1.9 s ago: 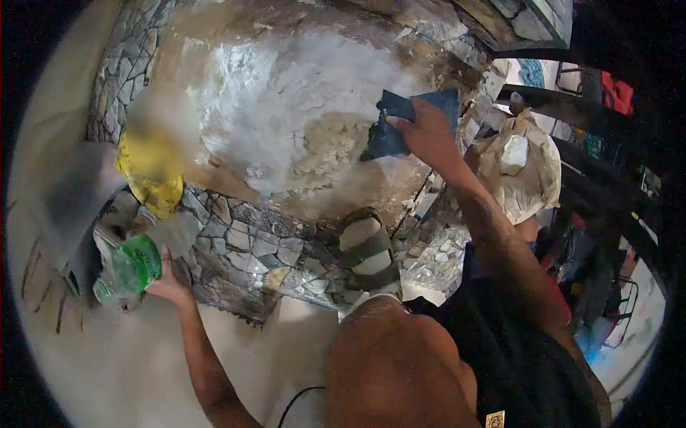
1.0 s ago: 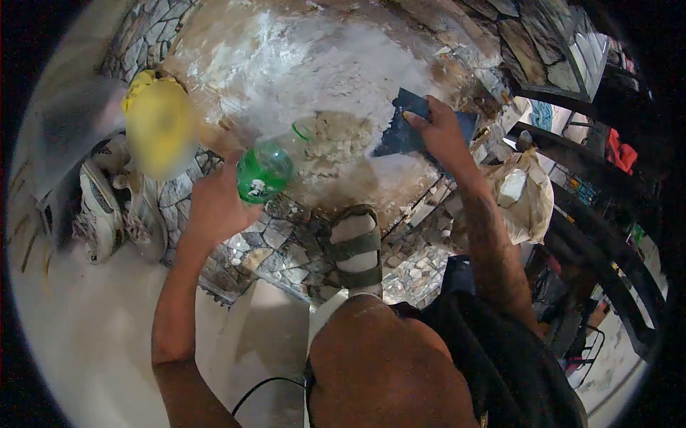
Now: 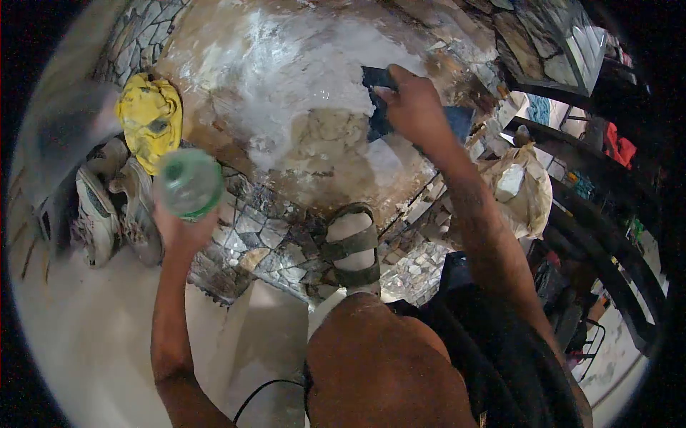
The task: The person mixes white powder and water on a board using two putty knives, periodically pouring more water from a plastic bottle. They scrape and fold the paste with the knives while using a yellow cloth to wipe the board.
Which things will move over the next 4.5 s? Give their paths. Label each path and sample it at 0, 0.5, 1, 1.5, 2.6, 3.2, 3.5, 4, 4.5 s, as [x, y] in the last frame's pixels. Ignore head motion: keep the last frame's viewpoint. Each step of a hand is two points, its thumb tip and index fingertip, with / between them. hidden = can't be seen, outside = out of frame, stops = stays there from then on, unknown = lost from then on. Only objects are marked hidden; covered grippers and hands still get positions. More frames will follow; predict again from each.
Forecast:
clear plastic bottle with green label: [190, 184] [100, 119] [113, 29] hidden hidden hidden hidden hidden hidden
dark blue putty knife coated with paste: [378, 102] [330, 102] [402, 162] [369, 121] [351, 100] [337, 83] [328, 91] [325, 71] [349, 100]
left hand: [213, 197]/[178, 168] [142, 113]/[115, 108] [128, 10]/[98, 22] [115, 20]/[87, 45] [162, 31]/[143, 45] unknown
right hand: [380, 95]/[389, 82] [329, 130]/[322, 120] [415, 152]/[419, 153] [368, 116]/[374, 126] [349, 139]/[337, 127] [340, 97]/[346, 90] [331, 108]/[333, 100] [330, 86]/[322, 78] [351, 121]/[345, 109]

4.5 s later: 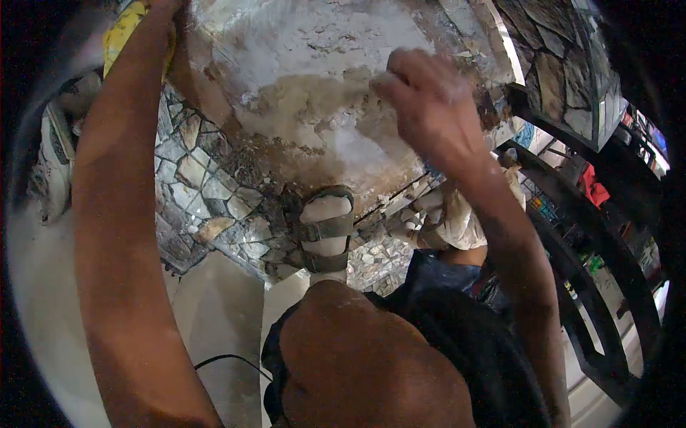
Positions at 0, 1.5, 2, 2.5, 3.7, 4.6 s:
dark blue putty knife coated with paste: [384, 81] [368, 45] [368, 62] [368, 79] [347, 45] [332, 55]
right hand: [380, 104]/[376, 89] [384, 54]/[371, 42] unknown

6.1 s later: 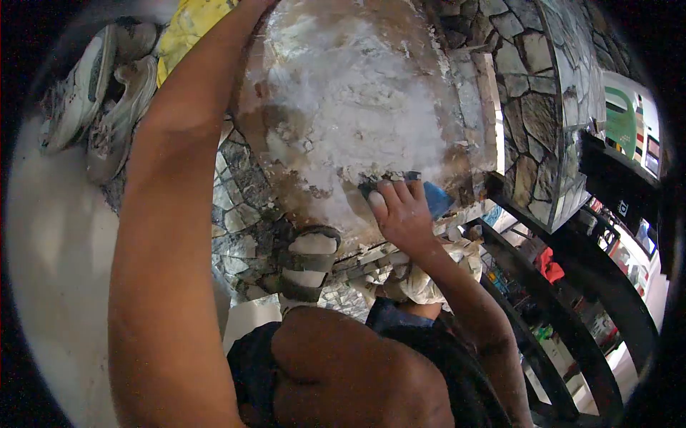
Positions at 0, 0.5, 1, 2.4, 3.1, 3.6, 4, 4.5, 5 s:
dark blue putty knife coated with paste: [386, 183] [383, 135] [388, 140] [389, 130] [395, 145] [381, 118] [391, 136] [454, 140] [433, 198]
right hand: [379, 207]/[376, 197] [383, 152]/[374, 139] [398, 160]/[391, 150] [388, 157]/[389, 147] [383, 157]/[383, 147] [377, 140]/[380, 132] [373, 159]/[376, 153] [448, 149]/[448, 141] [439, 188]/[434, 191]

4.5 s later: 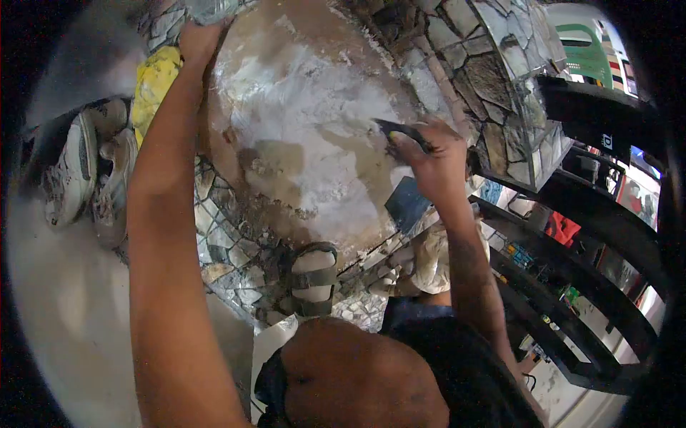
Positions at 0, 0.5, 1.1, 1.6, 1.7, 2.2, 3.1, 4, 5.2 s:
dark blue putty knife coated with paste: [401, 133] [407, 191] [452, 136] [459, 136] [475, 135] [421, 178] [389, 184] [401, 140] [458, 196]
dark blue putty knife: [407, 204] [407, 204] [407, 204] [419, 216] [412, 213] [346, 183] [359, 160] [358, 168] [318, 181]
left hand: [228, 19]/[200, 25] [340, 136]/[340, 116] [413, 195]/[420, 183] [422, 204]/[427, 195] [424, 230]/[426, 221] [367, 175]/[358, 151] [358, 149]/[349, 144] [376, 165]/[368, 165] [357, 216]/[354, 213]
right hand: [398, 143]/[396, 136] [409, 180]/[407, 185] [452, 137]/[456, 126] [466, 128]/[463, 122] [488, 131]/[480, 126] [431, 172]/[426, 171] [390, 190]/[392, 177] [407, 162]/[413, 146] [457, 209]/[458, 189]

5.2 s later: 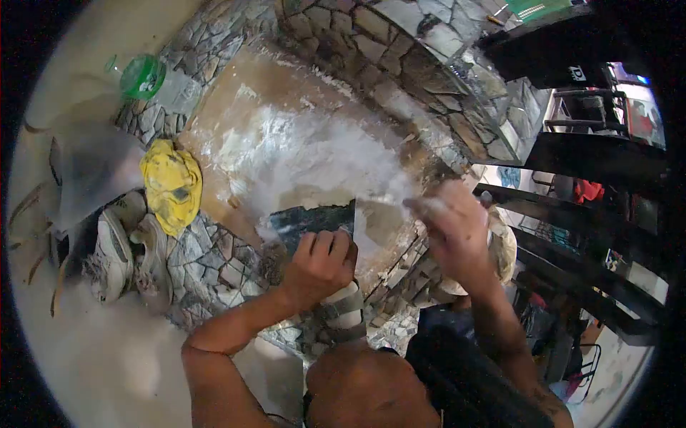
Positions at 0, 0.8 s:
dark blue putty knife coated with paste: [420, 205] [377, 196]
dark blue putty knife: [313, 223] [283, 217]
left hand: [342, 248]/[338, 246] [276, 235]/[273, 223]
right hand: [426, 217]/[414, 200] [399, 220]/[392, 217]

